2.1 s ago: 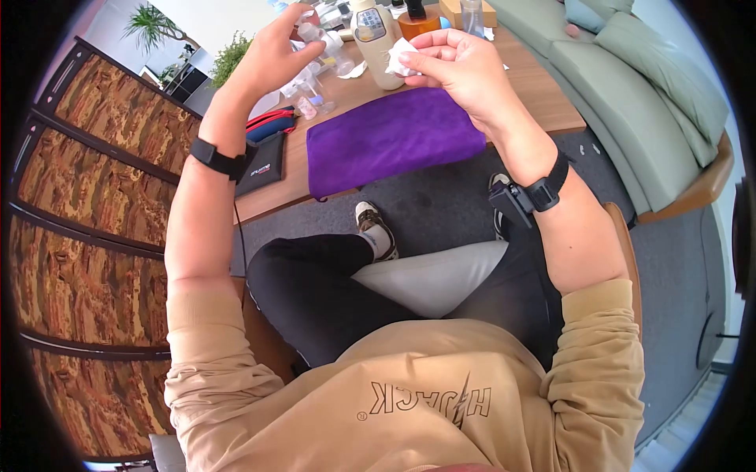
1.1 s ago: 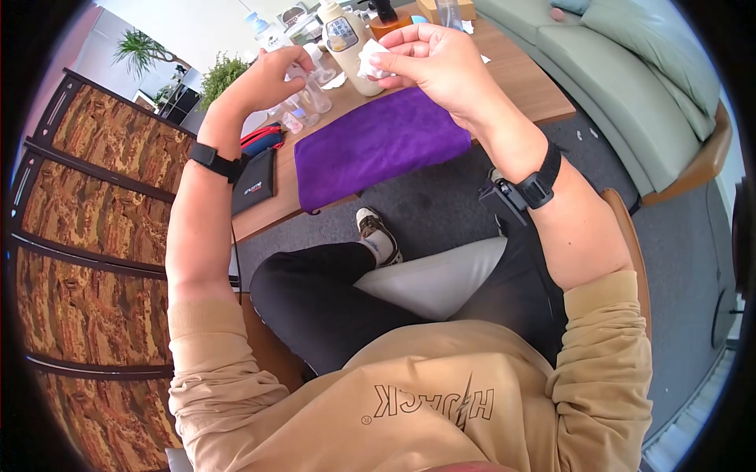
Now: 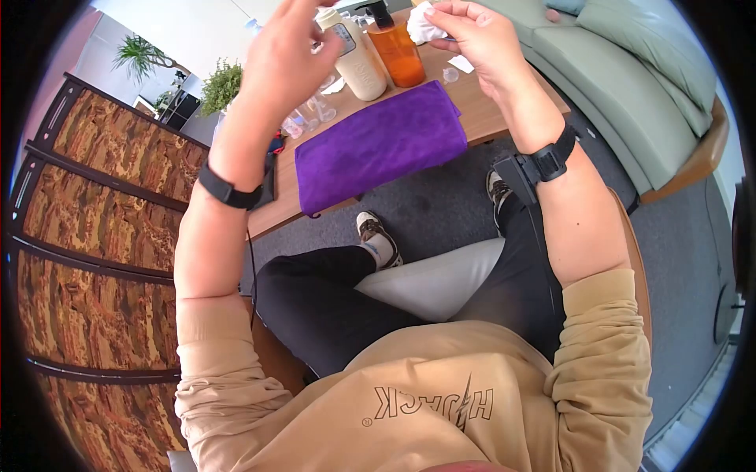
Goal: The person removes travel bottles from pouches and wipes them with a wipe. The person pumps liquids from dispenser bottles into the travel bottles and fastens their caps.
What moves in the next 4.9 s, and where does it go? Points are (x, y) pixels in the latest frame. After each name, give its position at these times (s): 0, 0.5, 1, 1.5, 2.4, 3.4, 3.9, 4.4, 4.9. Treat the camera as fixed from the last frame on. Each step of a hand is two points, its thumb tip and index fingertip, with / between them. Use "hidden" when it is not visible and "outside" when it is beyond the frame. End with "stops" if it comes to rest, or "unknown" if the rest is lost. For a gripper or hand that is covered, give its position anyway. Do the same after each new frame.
white wipe: (423, 24) (446, 15) (441, 18) (369, 22) (323, 77) (290, 113) (351, 61) (345, 85) (356, 89)
amber dispenser bottle: (397, 52) (418, 52) (402, 46) (316, 120) (301, 132) (303, 129) (297, 129) stops
black pump head with tube: (378, 13) (365, 8) (350, 2) (303, 70) (312, 76) (318, 70) (304, 80) (299, 82) (299, 83)
left hand: (336, 30)/outside (388, 16)/(373, 12) (353, 6)/outside (314, 76)/(293, 53) (328, 97)/(312, 83) (350, 116)/(318, 93) (345, 118)/(303, 93) (342, 119)/(310, 94) (343, 120)/(310, 94)
right hand: (430, 12)/(426, 13) (455, 6)/(447, 12) (446, 9)/(441, 11) (378, 9)/(378, 7) (323, 77)/(313, 63) (318, 127)/(286, 110) (363, 53)/(356, 51) (349, 72)/(341, 74) (356, 81)/(361, 69)

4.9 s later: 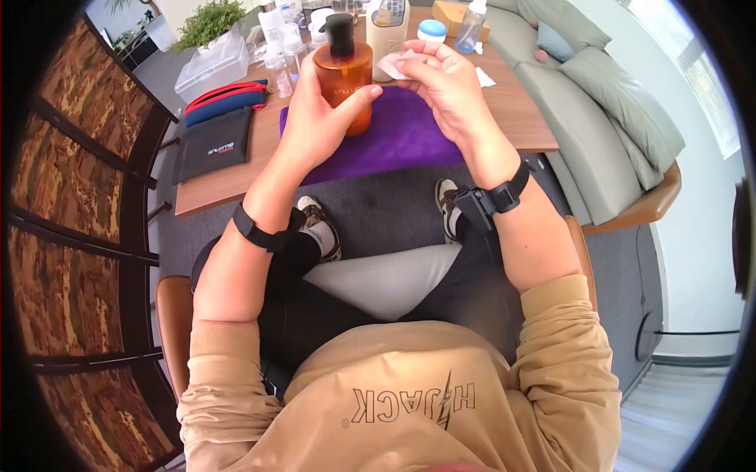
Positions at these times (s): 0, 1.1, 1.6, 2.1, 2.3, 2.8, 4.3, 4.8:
white wipe: (393, 65) hidden hidden hidden hidden hidden (305, 72) (314, 68)
amber dispenser bottle: (345, 85) (346, 86) (352, 84) (352, 86) (353, 90) (334, 80) (318, 98) (333, 110)
black pump head with tube: (340, 34) (345, 36) (349, 36) (350, 40) (351, 41) (318, 25) (307, 32) hidden
left hand: (377, 91)/(343, 52) (368, 91)/(345, 46) (369, 105)/(322, 42) (369, 118)/(349, 55) (352, 128)/(357, 63) (354, 99)/(334, 53) (286, 76)/(318, 61) (275, 85)/(328, 63)
right hand: (402, 58)/(403, 47) (343, 73)/(343, 45) (332, 98)/(341, 74) (335, 114)/(340, 87) (341, 124)/(342, 94) (349, 127)/(342, 80) (320, 155)/(303, 85) (321, 134)/(310, 67)

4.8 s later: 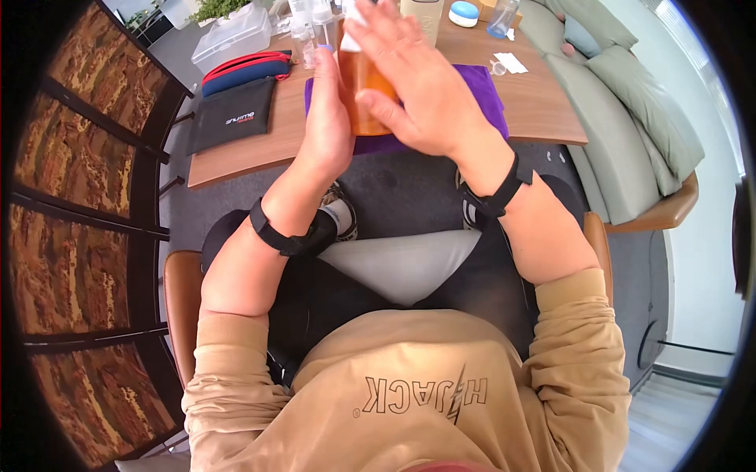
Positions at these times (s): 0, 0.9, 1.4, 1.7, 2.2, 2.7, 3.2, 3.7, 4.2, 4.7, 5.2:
white wipe: (351, 33) (363, 41) (365, 65) (367, 79) (370, 87) (373, 95) (375, 63) (414, 45) (450, 32) (481, 23) (450, 50)
amber dispenser bottle: (366, 80) (338, 59) (296, 55) (299, 49) (303, 49) (308, 60) (325, 66) (355, 108) (324, 66) (348, 67) (356, 64)
black pump head with tube: hidden hidden (255, 19) (255, 20) (255, 22) (255, 23) (294, 24) (329, 29) (284, 23) (344, 25) (349, 15)
left hand: (306, 49)/(362, 32) (330, 42)/(342, 28) (309, 60)/(274, 32) (328, 54)/(276, 26) (333, 55)/(285, 24) (338, 58)/(304, 27) (370, 74)/(329, 28) (371, 123)/(384, 56) (371, 76)/(336, 36) (391, 85)/(344, 35) (390, 82)/(351, 37)
right hand: (354, 103)/(346, 32) (347, 112)/(366, 37) (353, 86)/(319, 81) (363, 78)/(336, 79) (375, 74)/(349, 73) (382, 65)/(348, 73) (382, 67)/(357, 68) (384, 100)/(329, 126) (369, 71)/(354, 61) (487, 8)/(478, 1) (476, 11)/(477, 4)

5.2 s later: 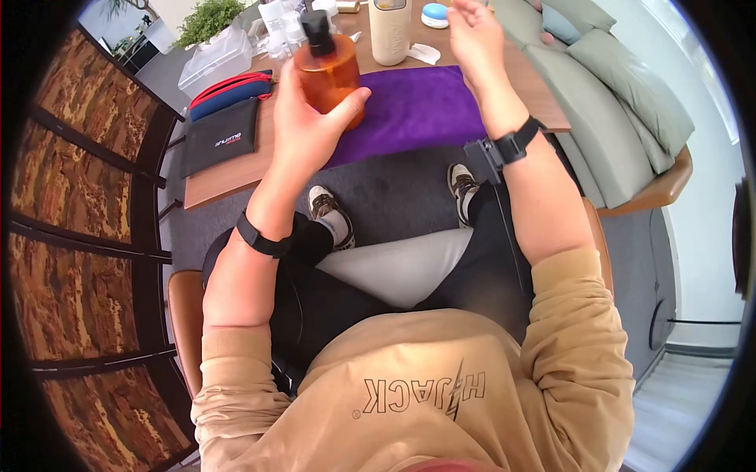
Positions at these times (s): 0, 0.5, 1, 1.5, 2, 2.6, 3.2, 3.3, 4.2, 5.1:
black pump head with tube: (318, 32) (307, 23) (300, 23) (308, 20) (305, 21) (308, 23) (309, 23) (309, 22) outside outside
right hand: (443, 11)/(444, 5) (313, 50)/(327, 12) (311, 50)/(319, 8) (320, 50)/(314, 7) (318, 43)/outside (323, 42)/outside (320, 44)/outside (320, 44)/outside outside outside

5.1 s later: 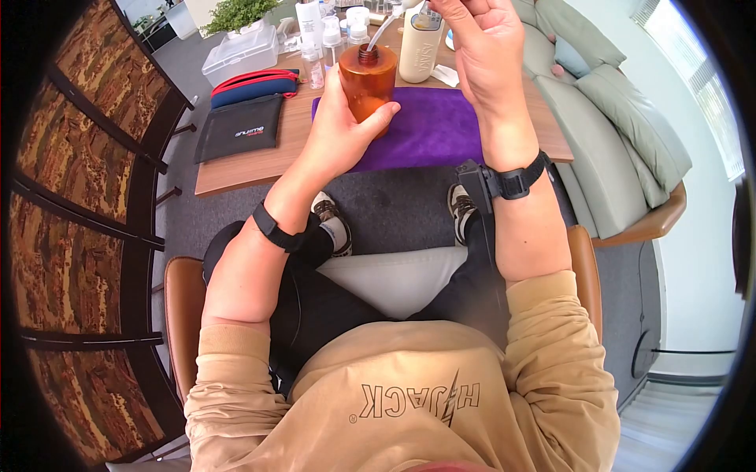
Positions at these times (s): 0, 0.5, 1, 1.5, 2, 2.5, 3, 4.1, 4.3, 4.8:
black pump head with tube: (405, 5) (407, 5) (414, 5) (420, 4) (464, 43) (466, 81) (443, 107) stops
small clear funnel: (488, 91) (488, 91) (488, 91) (488, 91) (488, 91) (488, 91) (488, 91) (383, 28) (382, 37) (371, 43)
right hand: outside outside outside outside (481, 40)/(474, 13) (466, 87)/(457, 64) (476, 67)/(472, 51) (397, 15)/(394, 15) (385, 25)/(384, 26) (364, 34)/(383, 33)

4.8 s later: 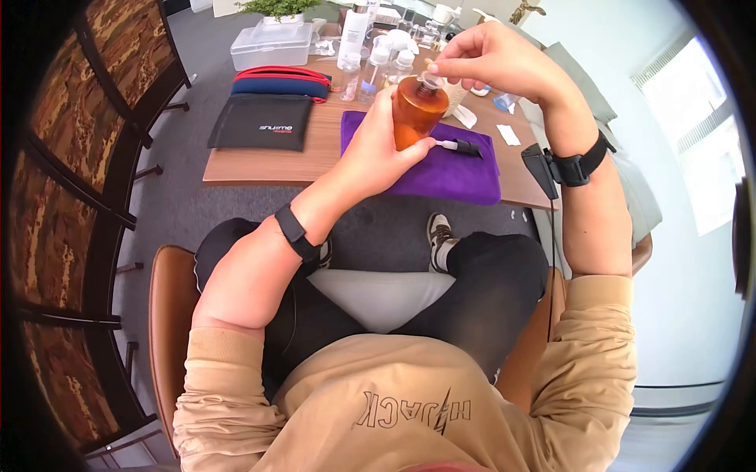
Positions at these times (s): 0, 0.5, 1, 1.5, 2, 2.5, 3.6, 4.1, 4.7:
clear travel bottle with pink label: (350, 81) (350, 81) (351, 80) (347, 45) (438, 22) (444, 60) (455, 33) (460, 39) (458, 57)
right hand: (433, 72)/(444, 74) (356, 48)/(345, 36) (366, 60)/(346, 52) (367, 27)/(356, 21) outside (487, 29)/outside (463, 53)/(462, 19) (465, 54)/(468, 26) (463, 68)/(466, 42)

